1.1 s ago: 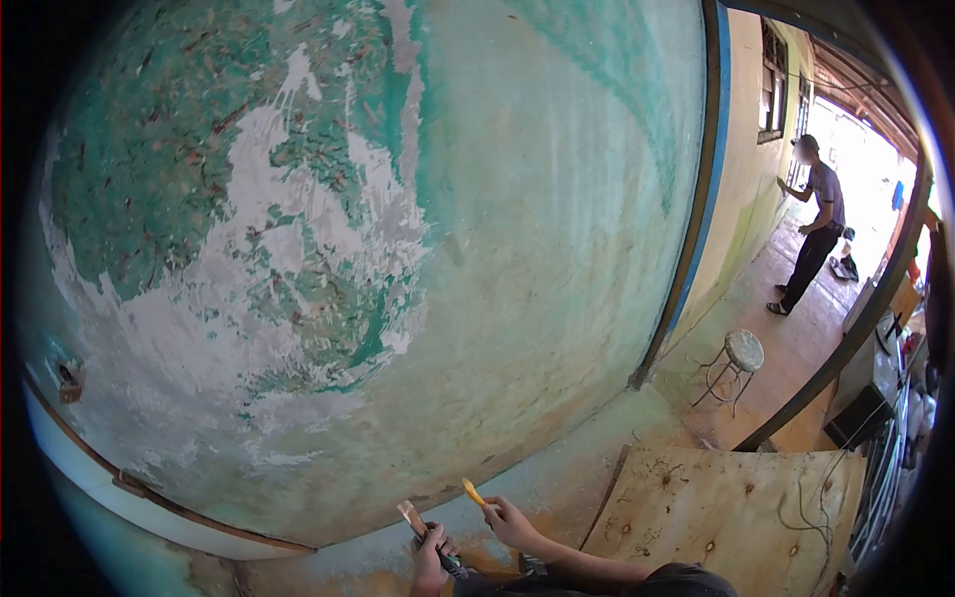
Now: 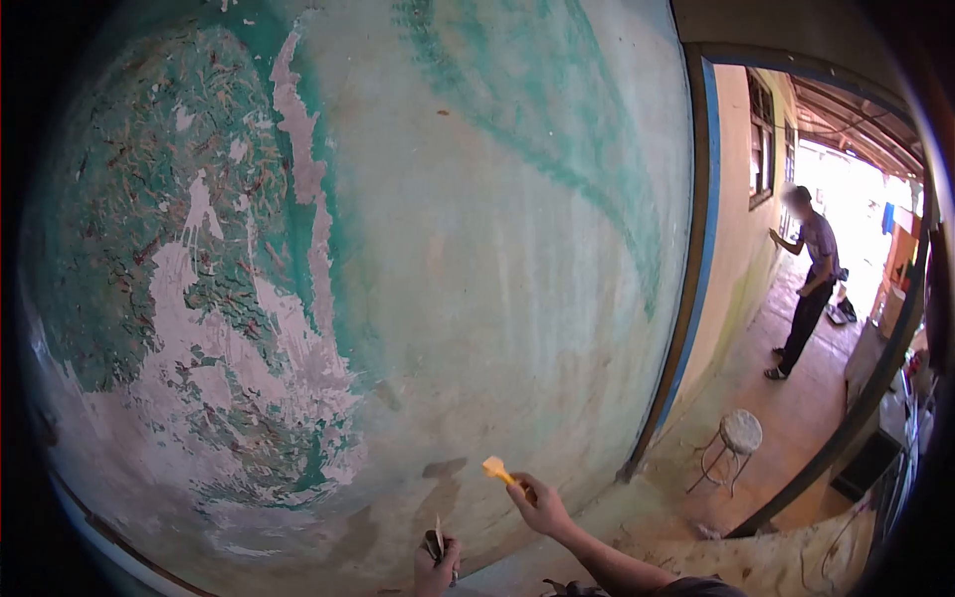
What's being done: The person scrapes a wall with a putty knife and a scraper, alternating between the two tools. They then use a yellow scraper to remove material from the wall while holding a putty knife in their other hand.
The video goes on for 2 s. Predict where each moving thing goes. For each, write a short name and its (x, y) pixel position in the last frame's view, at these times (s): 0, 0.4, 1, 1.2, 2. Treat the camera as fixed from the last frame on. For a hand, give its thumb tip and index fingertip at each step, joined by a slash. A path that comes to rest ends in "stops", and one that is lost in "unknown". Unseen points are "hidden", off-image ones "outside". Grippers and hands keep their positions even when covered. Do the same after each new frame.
yellow scraper: (500, 473) (521, 234) (488, 167) (493, 200) (472, 186)
metal putty knife with dark handle: (439, 543) (464, 542) (451, 525) (452, 520) (399, 529)
left hand: (456, 543)/(452, 546) (475, 537)/(479, 550) (466, 517)/(466, 532) (469, 511)/(464, 515) (414, 526)/(409, 522)
right hand: (509, 489)/(513, 477) (541, 263)/(543, 238) (504, 192)/(506, 170) (508, 221)/(510, 201) (486, 197)/(497, 178)

